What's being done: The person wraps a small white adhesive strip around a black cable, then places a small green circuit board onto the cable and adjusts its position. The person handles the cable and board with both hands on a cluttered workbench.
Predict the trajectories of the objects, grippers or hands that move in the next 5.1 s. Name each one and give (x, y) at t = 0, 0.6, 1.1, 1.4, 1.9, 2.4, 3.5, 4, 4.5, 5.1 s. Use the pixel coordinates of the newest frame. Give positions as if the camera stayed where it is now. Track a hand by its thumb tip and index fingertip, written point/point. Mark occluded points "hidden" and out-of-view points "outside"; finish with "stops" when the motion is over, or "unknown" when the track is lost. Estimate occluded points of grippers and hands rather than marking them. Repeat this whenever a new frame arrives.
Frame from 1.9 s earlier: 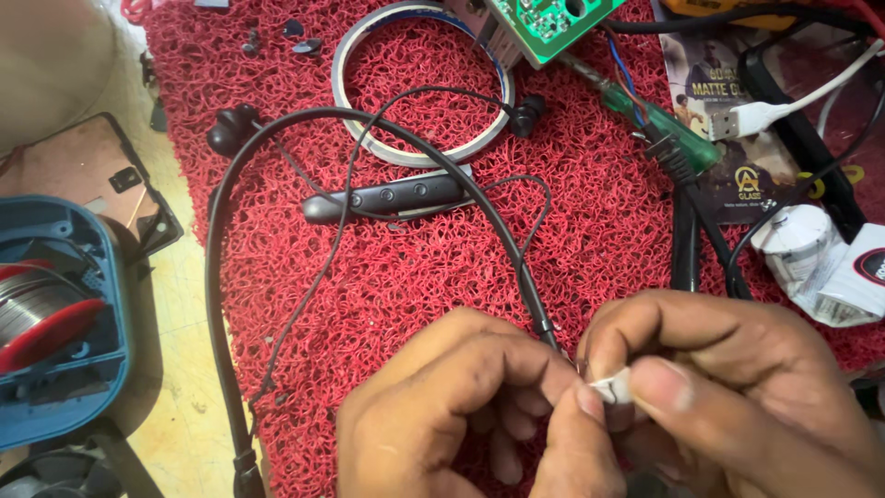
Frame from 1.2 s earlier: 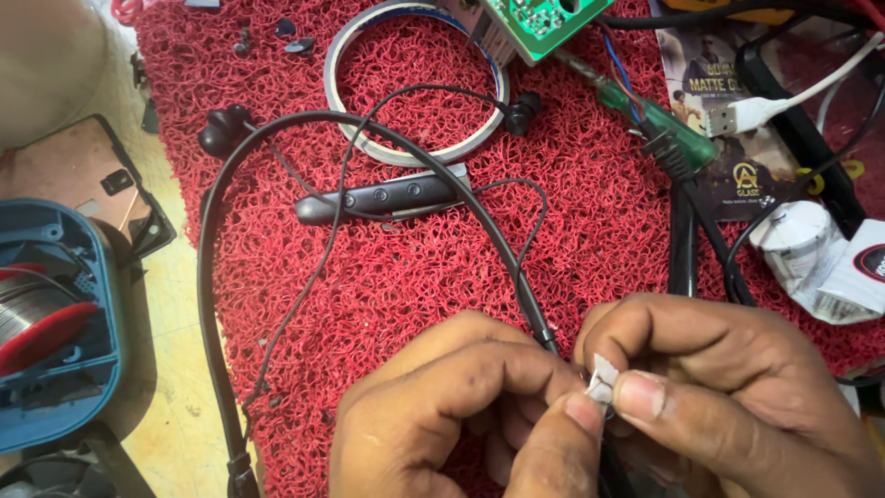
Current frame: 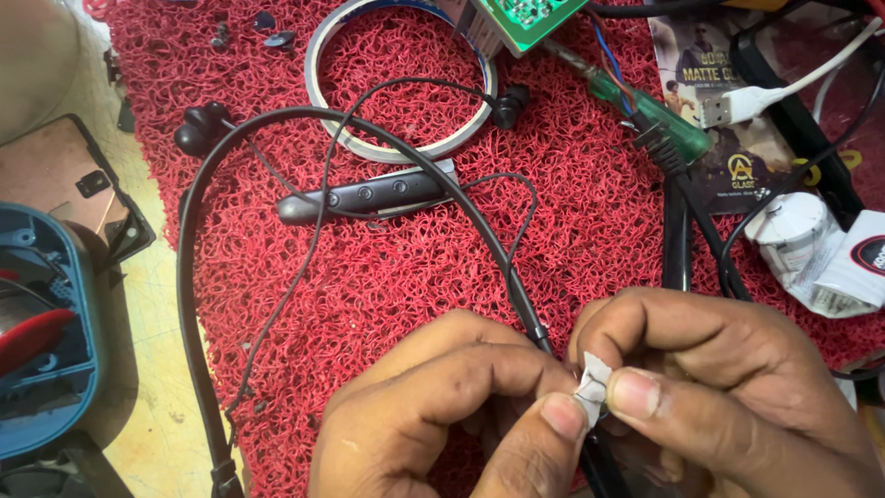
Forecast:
small white adhesive strip: (592, 386) (600, 389) (605, 398) (604, 396) (602, 400) (595, 396) (600, 397) (592, 402) (589, 407) (585, 392)
left hand: (573, 405)/(567, 409) (580, 409)/(565, 410) (580, 418)/(566, 419) (580, 418)/(571, 414) (576, 413)/(566, 415) (581, 418)/(567, 411) (579, 420)/(572, 404) (575, 417)/(570, 410) (556, 390)/(569, 396) (580, 427)/(570, 393)
right hand: (630, 389)/(610, 379) (614, 420)/(610, 391) (638, 427)/(615, 412) (618, 423)/(614, 401) (626, 427)/(611, 403) (601, 417)/(604, 398) (631, 421)/(610, 400) (636, 405)/(614, 395) (635, 394)/(622, 382) (616, 379)/(618, 370)

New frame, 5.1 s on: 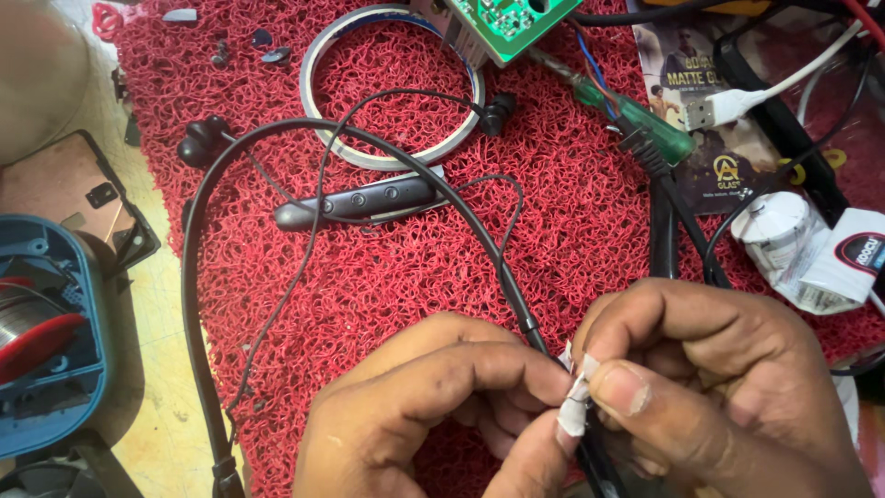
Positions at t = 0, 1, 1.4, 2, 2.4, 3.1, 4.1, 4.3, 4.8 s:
black neckband earphones: (384, 147) (381, 141) (382, 141) (383, 140) (380, 138) (371, 134) (340, 167) (239, 232) (241, 203)
small white adhesive strip: (578, 396) (563, 387) (565, 381) (572, 381) (561, 381) (549, 359) (606, 379) (614, 375) (593, 381)
left hand: (570, 430)/(560, 397) (545, 380)/(531, 379) (555, 385)/(535, 383) (563, 400)/(552, 383) (545, 381)/(536, 383) (532, 390)/(537, 382) (542, 444)/(634, 373) (537, 429)/(567, 396) (549, 396)/(575, 364)
right hand: (611, 383)/(613, 374) (618, 400)/(595, 385) (602, 384)/(582, 366) (601, 372)/(594, 354) (588, 385)/(581, 357) (591, 393)/(575, 374) (622, 412)/(628, 356) (632, 405)/(640, 353) (635, 402)/(631, 354)

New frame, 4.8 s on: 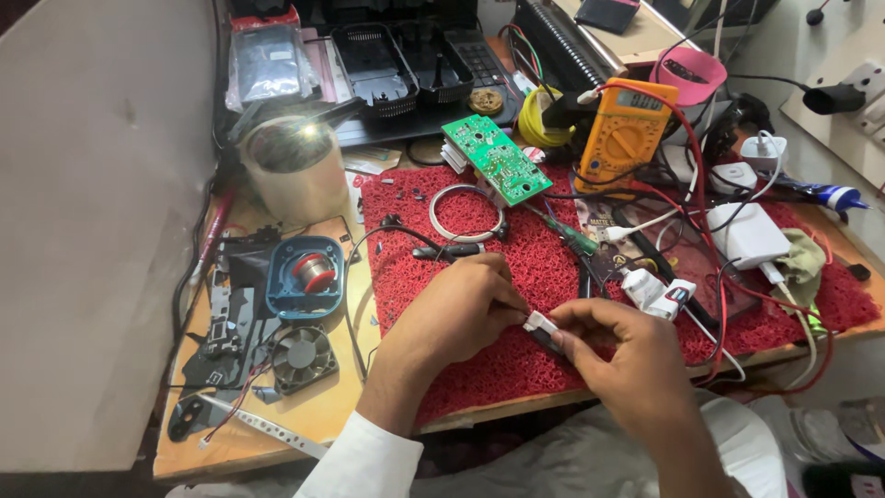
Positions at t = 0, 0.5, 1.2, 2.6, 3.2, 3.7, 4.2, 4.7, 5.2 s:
small white adhesive strip: (536, 322) (527, 325) (525, 312) (525, 308) (522, 313) (531, 310) (526, 307) (521, 305) (513, 302)
left hand: (517, 324)/(528, 311) (509, 326)/(522, 311) (509, 315)/(520, 301) (492, 307)/(498, 303) (505, 309)/(513, 299) (516, 308)/(516, 298) (502, 312)/(511, 297) (501, 311)/(504, 300) (504, 314)/(506, 302)
right hand: (555, 335)/(554, 315) (541, 341)/(540, 319) (540, 334)/(545, 295) (544, 334)/(544, 307) (560, 368)/(538, 319) (534, 325)/(539, 299) (521, 327)/(528, 302) (528, 316)/(528, 302) (513, 336)/(520, 304)

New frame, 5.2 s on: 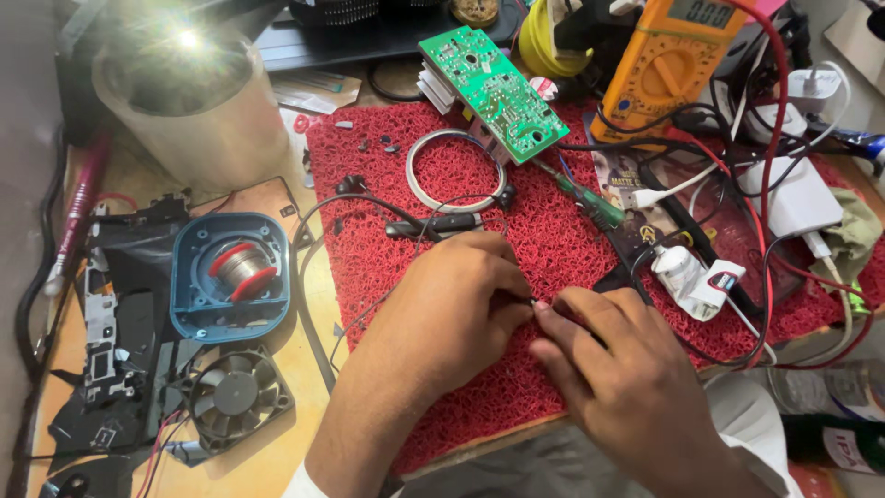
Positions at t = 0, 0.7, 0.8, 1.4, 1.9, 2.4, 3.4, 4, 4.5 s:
black neckband earphones: (396, 210) (391, 214) (392, 212) (418, 208) (404, 220) (428, 229) (412, 212) (424, 216) (415, 206)
black oblong plastic cover: (615, 277) (615, 277) (615, 277) (615, 277) (615, 277) (603, 279) (578, 283) (588, 295) (599, 287)
left hand: (520, 318)/(521, 300) (517, 311)/(526, 297) (519, 311)/(527, 299) (536, 322)/(548, 317) (500, 316)/(548, 313) (550, 374)/(551, 341) (537, 366)/(538, 305) (529, 360)/(539, 298) (530, 365)/(541, 299)
right hand: (535, 351)/(544, 307) (544, 336)/(542, 305) (544, 338)/(545, 310) outside/(427, 475) outside/(381, 453) (662, 338)/(641, 306) (634, 322)/(651, 311) (629, 320)/(626, 303) (646, 334)/(651, 311)

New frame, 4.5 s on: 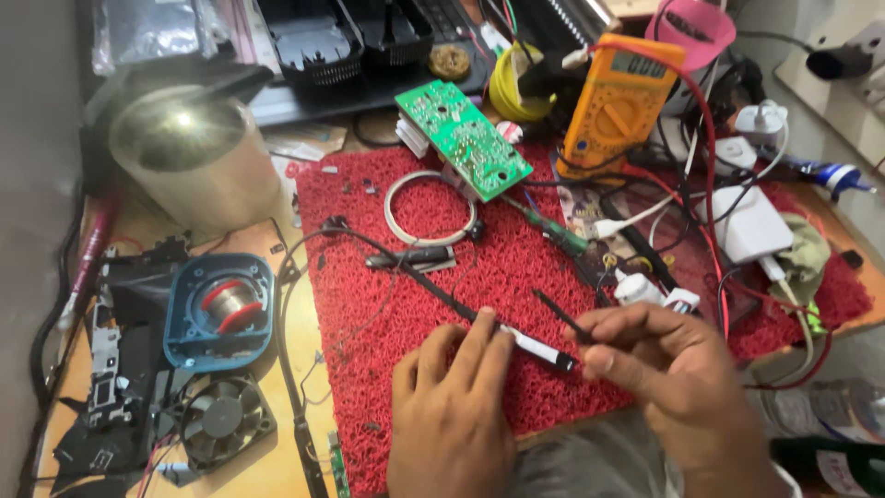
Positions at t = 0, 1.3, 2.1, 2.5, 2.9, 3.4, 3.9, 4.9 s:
black oblong plastic cover: (563, 317) (524, 328) (523, 332) (530, 339) (519, 315) (521, 328) (525, 325) (538, 345)
left hand: (492, 390)/(498, 329) (498, 391)/(502, 332) (480, 350)/(481, 308) (479, 352)/(484, 321) (490, 391)/(506, 333) (496, 392)/(506, 334) (498, 402)/(513, 337) (499, 371)/(477, 279)
right hand: (598, 358)/(601, 337) (550, 349)/(559, 338) (538, 372)/(526, 339) (537, 382)/(511, 335) (546, 354)/(538, 326) (547, 348)/(542, 324) (549, 350)/(555, 340) (559, 370)/(556, 341)

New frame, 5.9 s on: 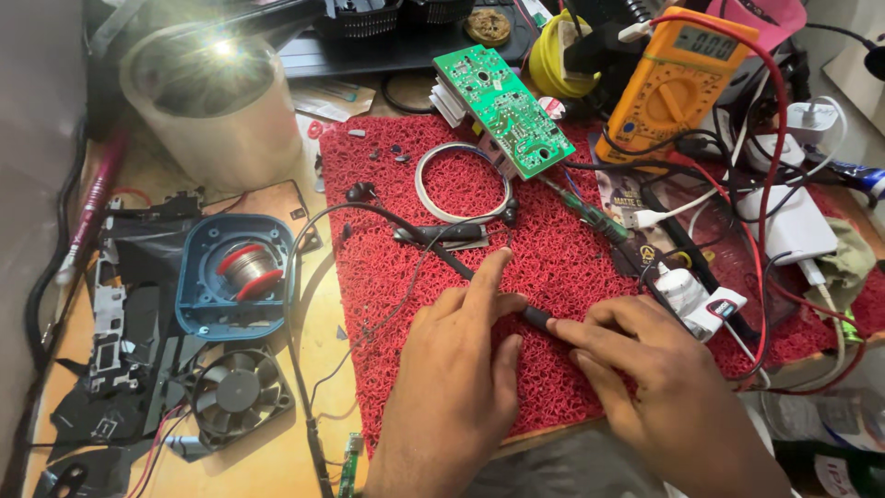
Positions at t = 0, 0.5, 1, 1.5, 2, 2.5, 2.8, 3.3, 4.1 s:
black neckband earphones: (404, 225) (406, 222) (415, 211) (428, 209) (419, 197) (422, 203) (427, 200) (425, 218) (416, 215)
black oblong plastic cover: (550, 325) (551, 323) (590, 338) (600, 347) (604, 340) (597, 347) (597, 349) (612, 330) (608, 353)
left hand: (515, 343)/(499, 247) (507, 377)/(529, 273) (536, 371)/(558, 311) (546, 362)/(555, 344) (528, 358)/(567, 317) (522, 357)/(570, 315) (520, 371)/(554, 341) (558, 338)/(568, 303) (552, 354)/(573, 333)
right hand: (573, 360)/(556, 323) (593, 366)/(562, 326) (605, 362)/(598, 320) (602, 367)/(606, 335) (607, 357)/(610, 333) (584, 358)/(593, 331) (586, 360)/(590, 331) (596, 342)/(595, 306) (586, 361)/(594, 328)

